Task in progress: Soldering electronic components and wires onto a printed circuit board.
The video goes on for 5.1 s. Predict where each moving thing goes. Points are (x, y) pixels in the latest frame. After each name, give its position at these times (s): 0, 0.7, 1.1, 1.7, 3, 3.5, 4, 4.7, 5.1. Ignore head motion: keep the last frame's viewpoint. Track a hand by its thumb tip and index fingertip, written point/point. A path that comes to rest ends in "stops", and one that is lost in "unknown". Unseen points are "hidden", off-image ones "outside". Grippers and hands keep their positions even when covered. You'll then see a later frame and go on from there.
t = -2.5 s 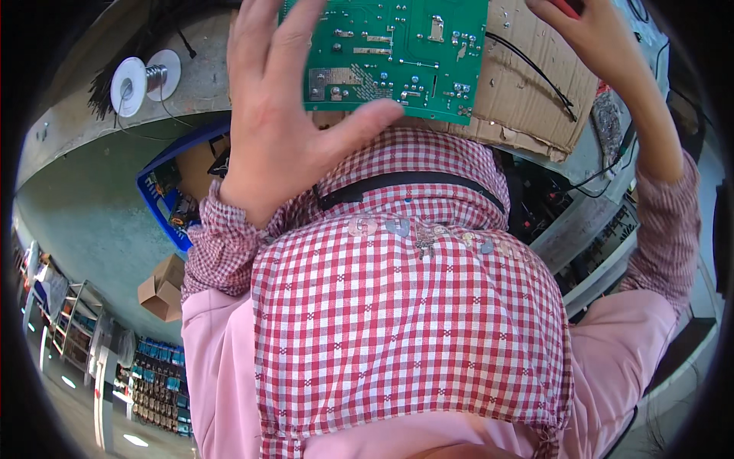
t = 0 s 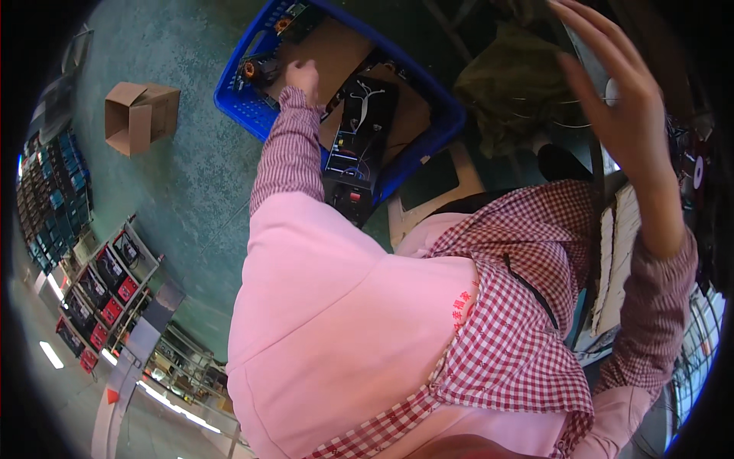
green circuit board: (296, 21) (319, 8) (329, 19) (591, 175) (644, 271) stops
solder wire strand: hidden hidden hidden hidden (644, 132) (648, 305) (661, 294) (653, 287) (653, 286)
soldering iron with green and black handle: hidden hidden hidden hidden hidden hidden (631, 357) (618, 311) (619, 311)
left hand: (313, 59)/(302, 60) (320, 26)/(294, 11) (334, 38)/(320, 40) (559, 245)/(591, 150) (659, 143)/(640, 129) (645, 292)/(644, 288) (655, 278)/(657, 274) (639, 264)/(646, 264) (640, 263)/(647, 262)
right hand: (585, 64)/(576, 9) (572, 57)/outside (551, 41)/outside (674, 283)/(646, 173) (629, 349)/(635, 337) (607, 349)/(619, 339) (629, 365)/(628, 358) (624, 339)/(626, 312) (625, 338)/(627, 311)

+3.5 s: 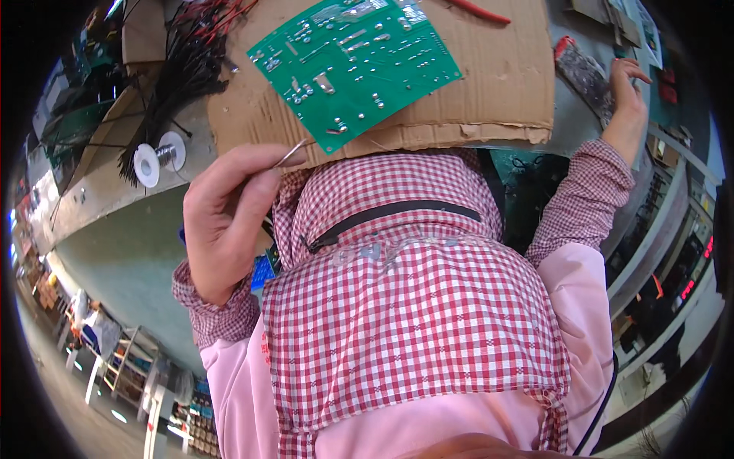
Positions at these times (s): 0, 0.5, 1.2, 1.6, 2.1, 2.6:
solder wire strand: (291, 153) (286, 105) (311, 101) stops
soldering iron with green and black handle: hidden (650, 66) (474, 98) (471, 98) (472, 106) (469, 116)
left hand: (272, 166)/(286, 146) (265, 124)/(267, 109) (294, 119)/(289, 107) stops
right hand: (640, 85)/(632, 59) (662, 78)/(649, 72) (543, 101)/(488, 74) (538, 99)/(483, 74) (536, 113)/(485, 85) (530, 132)/(487, 97)

